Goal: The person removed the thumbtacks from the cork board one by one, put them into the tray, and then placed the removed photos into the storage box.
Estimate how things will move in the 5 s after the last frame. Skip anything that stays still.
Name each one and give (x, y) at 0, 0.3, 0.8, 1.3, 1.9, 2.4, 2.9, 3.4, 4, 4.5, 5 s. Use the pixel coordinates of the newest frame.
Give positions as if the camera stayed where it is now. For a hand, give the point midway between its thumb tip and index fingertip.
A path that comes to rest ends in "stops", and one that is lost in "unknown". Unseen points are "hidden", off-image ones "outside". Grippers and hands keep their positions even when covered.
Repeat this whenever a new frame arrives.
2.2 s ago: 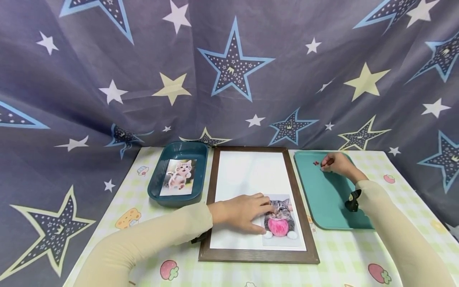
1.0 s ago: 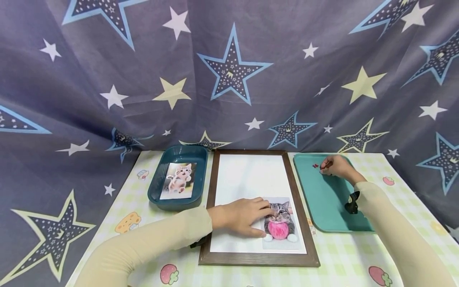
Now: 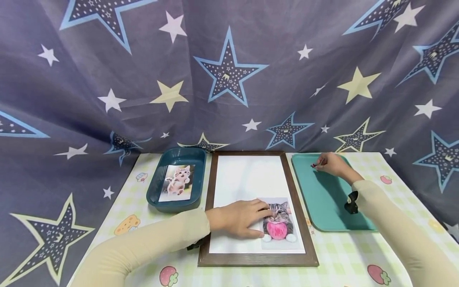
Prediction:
right hand: (309, 167) (298, 162) (275, 178) (271, 187) (271, 189) (269, 189) (273, 189) (276, 193) (279, 200) stops

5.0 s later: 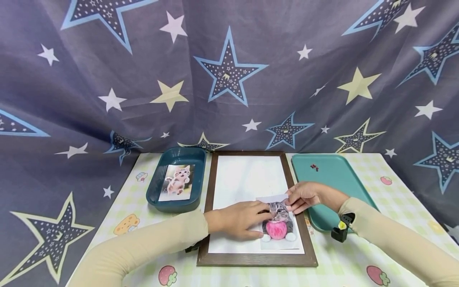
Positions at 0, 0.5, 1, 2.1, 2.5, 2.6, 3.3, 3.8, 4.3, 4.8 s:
photo of gray tabby cat with pink ball: (277, 222) (276, 221) (276, 220) (275, 219) (274, 219) (274, 219) (272, 216) (268, 213) (263, 209) (251, 199)
left hand: (264, 222) (260, 213) (231, 165) (156, 157) (154, 161) stops
right hand: (280, 202) (279, 201) (279, 200) (278, 198) (276, 197) (275, 197) (272, 193) (270, 187) (266, 182) (258, 173)

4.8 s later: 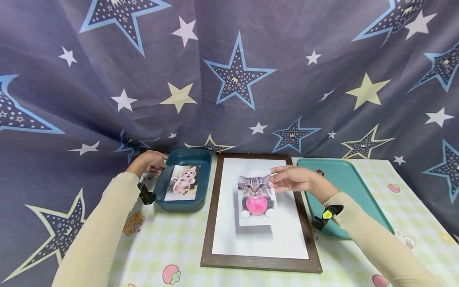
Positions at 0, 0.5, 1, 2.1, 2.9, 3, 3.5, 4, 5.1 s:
photo of gray tabby cat with pink ball: (256, 201) (249, 183) (240, 176) (226, 169) (208, 170) (206, 171) (197, 175) (193, 178) (193, 179)
right hand: (263, 175) (260, 165) (253, 160) (236, 153) (220, 155) (217, 155) (208, 158) (201, 161) (198, 162)

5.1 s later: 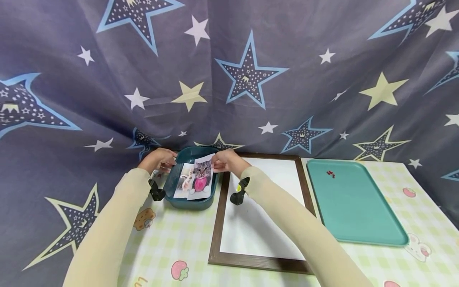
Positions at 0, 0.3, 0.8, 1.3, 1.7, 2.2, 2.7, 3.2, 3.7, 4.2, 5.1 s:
photo of gray tabby cat with pink ball: (202, 177) (201, 178) (198, 179) (197, 179) (195, 180) (195, 180) (196, 179) (196, 180) (194, 180) stops
right hand: (207, 161) (208, 161) (206, 162) (205, 162) (203, 165) (202, 164) (202, 162) (201, 162) (199, 164) (197, 166) (196, 167)

